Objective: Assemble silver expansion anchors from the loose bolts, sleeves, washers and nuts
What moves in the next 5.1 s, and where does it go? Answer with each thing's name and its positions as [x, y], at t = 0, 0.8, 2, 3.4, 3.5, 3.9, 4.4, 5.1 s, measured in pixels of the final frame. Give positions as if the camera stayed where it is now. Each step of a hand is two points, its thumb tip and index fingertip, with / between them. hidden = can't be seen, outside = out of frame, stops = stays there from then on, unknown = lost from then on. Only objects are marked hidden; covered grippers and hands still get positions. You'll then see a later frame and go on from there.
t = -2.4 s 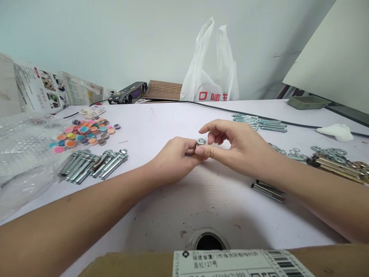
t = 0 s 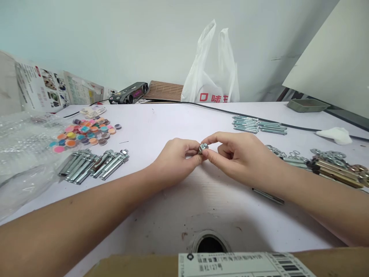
assembled silver expansion anchor: [202, 148] [201, 149] [191, 148] [107, 150] [107, 150] [107, 150] hidden hidden
left hand: [206, 155]/[203, 163] [203, 152]/[206, 156] [199, 150]/[185, 159] [116, 142]/[109, 150] [115, 143]/[108, 150] [113, 143]/[108, 150] [104, 136]/[114, 127] [157, 149]/[150, 153]
right hand: [209, 153]/[205, 150] [214, 153]/[212, 147] [214, 142]/[243, 158] [212, 155]/[235, 165] [212, 155]/[236, 165] [214, 155]/[236, 165] [219, 147]/[239, 156] [233, 139]/[256, 145]

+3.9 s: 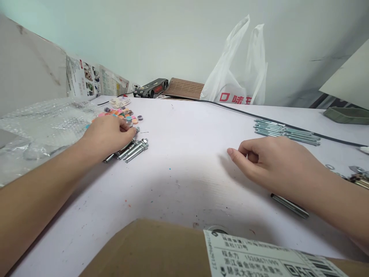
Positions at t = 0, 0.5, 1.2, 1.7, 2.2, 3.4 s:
left hand: [136, 130]/[130, 136] [132, 122]/[140, 116] [177, 140]/[169, 143] [212, 140]/[205, 149] [214, 140]/[209, 149] [234, 151]/[228, 142]
right hand: [232, 153]/[255, 168] [239, 146]/[260, 159] [256, 140]/[281, 150] unknown

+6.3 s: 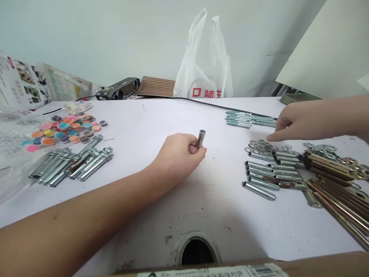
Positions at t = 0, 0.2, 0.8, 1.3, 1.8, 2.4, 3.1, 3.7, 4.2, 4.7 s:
silver anchor bolt: hidden hidden [197, 133] [190, 142] [190, 143] [190, 145] [191, 142] [190, 143] [191, 139] [191, 139]
silver anchor sleeve: [201, 139] [196, 139] [194, 138] [187, 145] [189, 146] [190, 148] [190, 145] [189, 146] [190, 142] [189, 142]
silver flat washer: hidden hidden [269, 140] [193, 135] [192, 135] stops
small silver spring washer: hidden hidden hidden hidden hidden hidden hidden [272, 148] [265, 125] [194, 133]
left hand: [204, 150]/[195, 158] [200, 147]/[192, 156] [199, 140]/[197, 140] [195, 143]/[194, 147] [194, 148]/[193, 155] [192, 149]/[194, 154] [193, 150]/[193, 154] [192, 149]/[192, 155] [198, 144]/[197, 144] [201, 144]/[201, 148]

